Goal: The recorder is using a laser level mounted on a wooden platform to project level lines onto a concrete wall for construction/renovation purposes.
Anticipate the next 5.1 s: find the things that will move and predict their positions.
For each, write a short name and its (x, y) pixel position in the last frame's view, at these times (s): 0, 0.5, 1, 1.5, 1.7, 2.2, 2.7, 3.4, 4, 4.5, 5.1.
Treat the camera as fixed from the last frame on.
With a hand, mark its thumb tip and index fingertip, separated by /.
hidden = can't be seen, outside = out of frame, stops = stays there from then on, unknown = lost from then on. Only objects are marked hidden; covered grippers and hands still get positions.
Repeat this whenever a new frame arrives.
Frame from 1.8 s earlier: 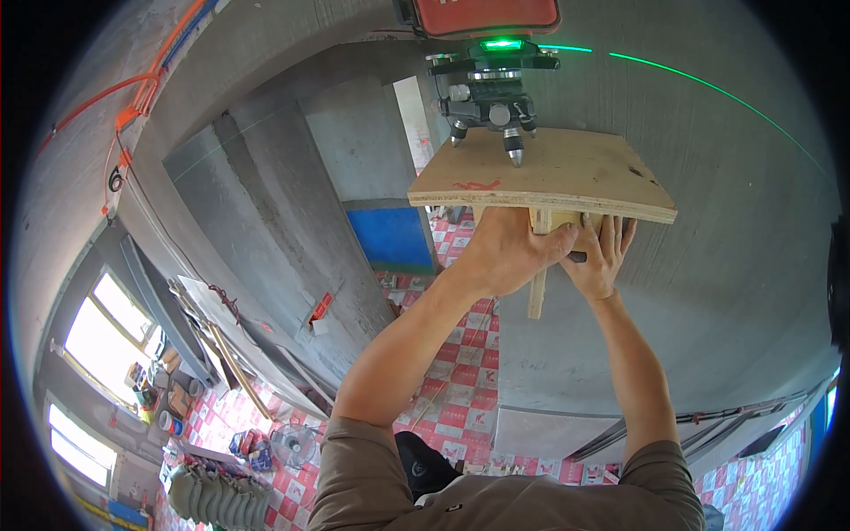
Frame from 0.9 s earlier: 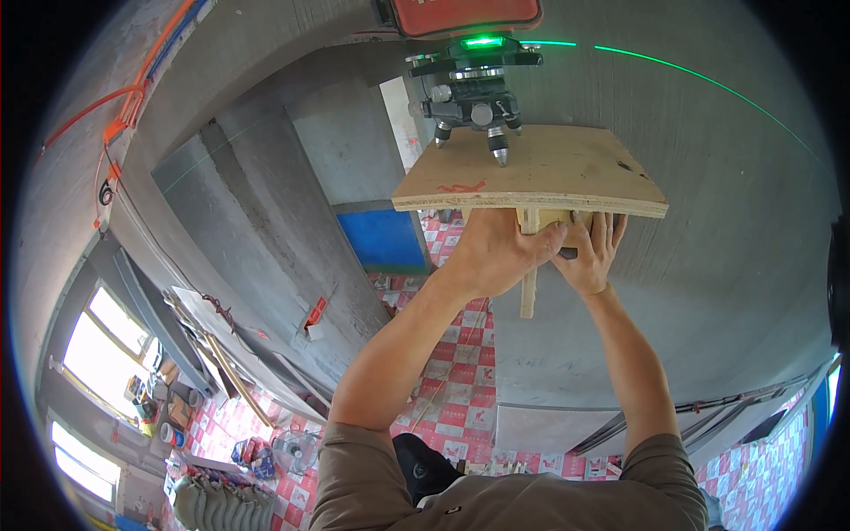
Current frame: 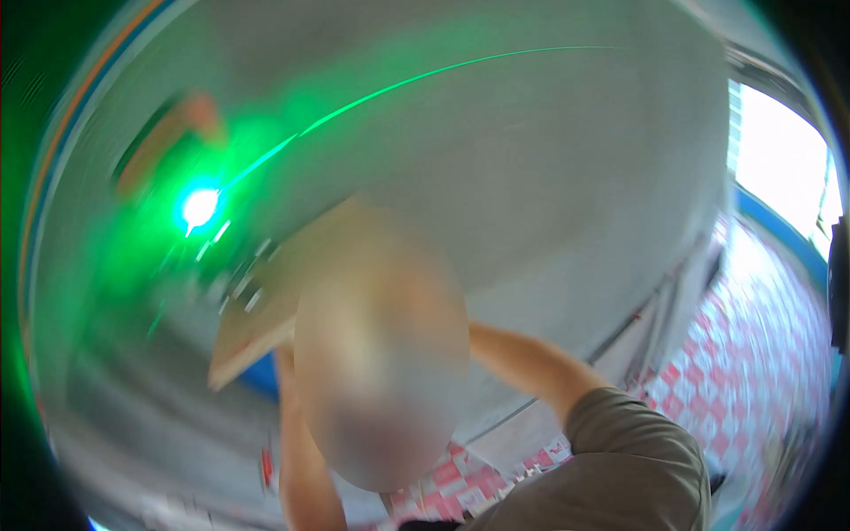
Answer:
plywood bracket platform: (292, 299) (306, 300) (309, 300) (309, 293) (309, 292) (319, 293) (333, 283) (326, 285) (329, 278) (328, 278) (304, 300)
red laser level on metal base: (199, 206) (188, 210) (187, 208) (183, 210) (187, 210) (192, 202) (224, 187) (227, 198) (233, 193) (232, 194) (215, 223)
left hand: (330, 326)/(308, 299) (306, 322)/(274, 295) (310, 322)/(276, 299) (285, 314)/(278, 304) (292, 319)/(296, 313) (315, 323)/(308, 311) (355, 319)/(338, 292) (342, 315)/(332, 284) stops

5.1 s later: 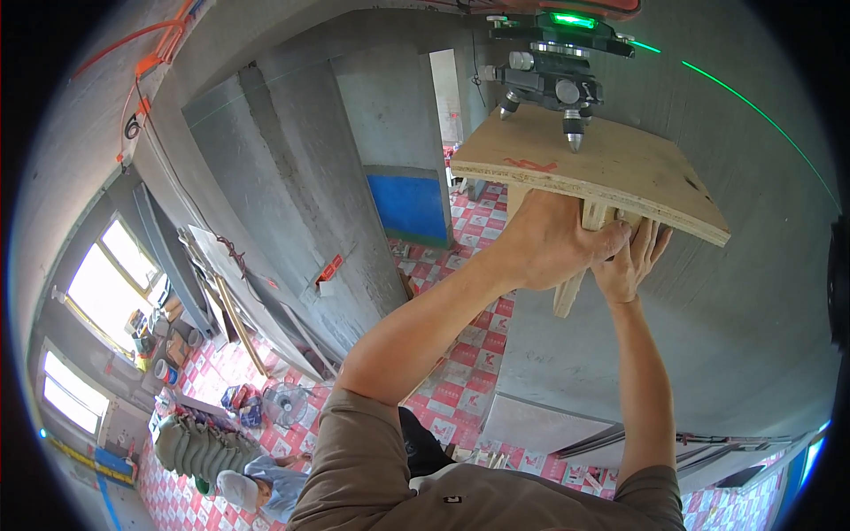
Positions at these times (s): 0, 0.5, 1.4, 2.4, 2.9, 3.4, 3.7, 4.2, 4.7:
plywood bracket platform: (588, 183) (587, 183) (590, 176) (589, 179) (585, 181) (582, 179) (577, 177) (565, 179) (563, 178)
red laser level on metal base: (560, 46) (558, 46) (565, 38) (560, 45) (555, 46) (533, 36) (527, 29) (521, 7) (516, 5)
left hand: (618, 233)/(621, 196) (619, 231)/(623, 196) (619, 234)/(622, 194) (622, 232)/(619, 192) (619, 232)/(616, 191) (616, 228)/(612, 197) (611, 227)/(600, 195) (580, 199)/(555, 151) (566, 176)/(518, 155)

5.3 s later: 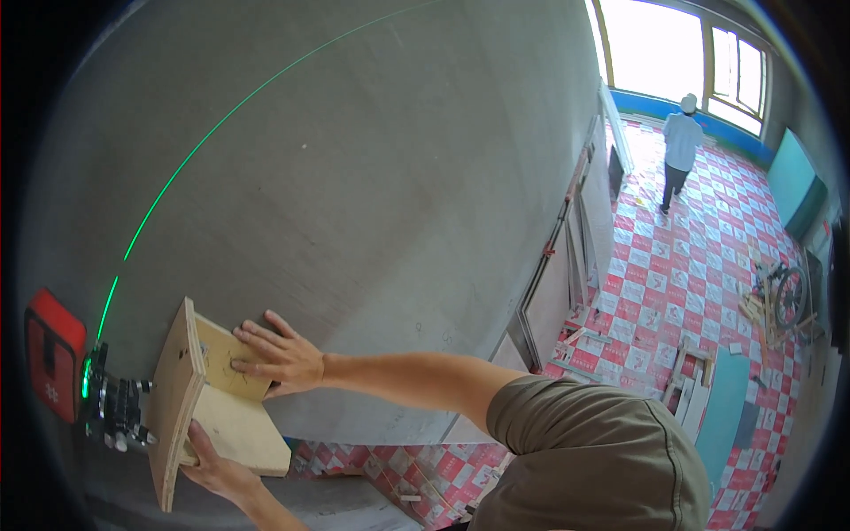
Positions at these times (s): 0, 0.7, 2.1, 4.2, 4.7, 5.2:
plywood bracket platform: (206, 398) (205, 398) (205, 397) (203, 386) (206, 374) (206, 368)
red laser level on metal base: (82, 377) (83, 373) (85, 373) (107, 357) (109, 345) (110, 337)
left hand: (188, 417)/(178, 423) (190, 414)/(178, 422) (186, 423)/(178, 426) (198, 401)/(198, 396) (201, 399)/(198, 390) (203, 399)/(203, 389)
right hand: (268, 400)/(238, 363) (268, 401)/(235, 365) (267, 402)/(236, 365) (271, 383)/(244, 352) (270, 379)/(245, 343) (271, 377)/(247, 339)

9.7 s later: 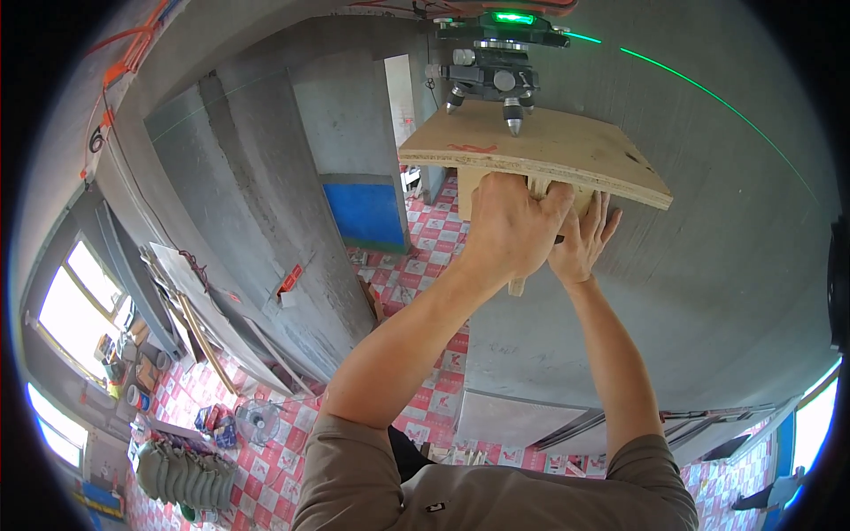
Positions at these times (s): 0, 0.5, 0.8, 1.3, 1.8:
plywood bracket platform: (534, 163) (531, 165) (528, 162) (516, 170) (515, 175)
red laser level on metal base: (501, 40) (500, 38) (494, 36) (470, 34) (470, 11)
left hand: (560, 185)/(555, 177) (558, 184)/(554, 175) (555, 179)/(552, 168) (536, 180)/(530, 166) (493, 161)/(483, 142)
right hand: (528, 226)/(565, 193) (527, 229)/(564, 193) (525, 229)/(563, 192) (538, 237)/(561, 197) (522, 390)/(535, 371)

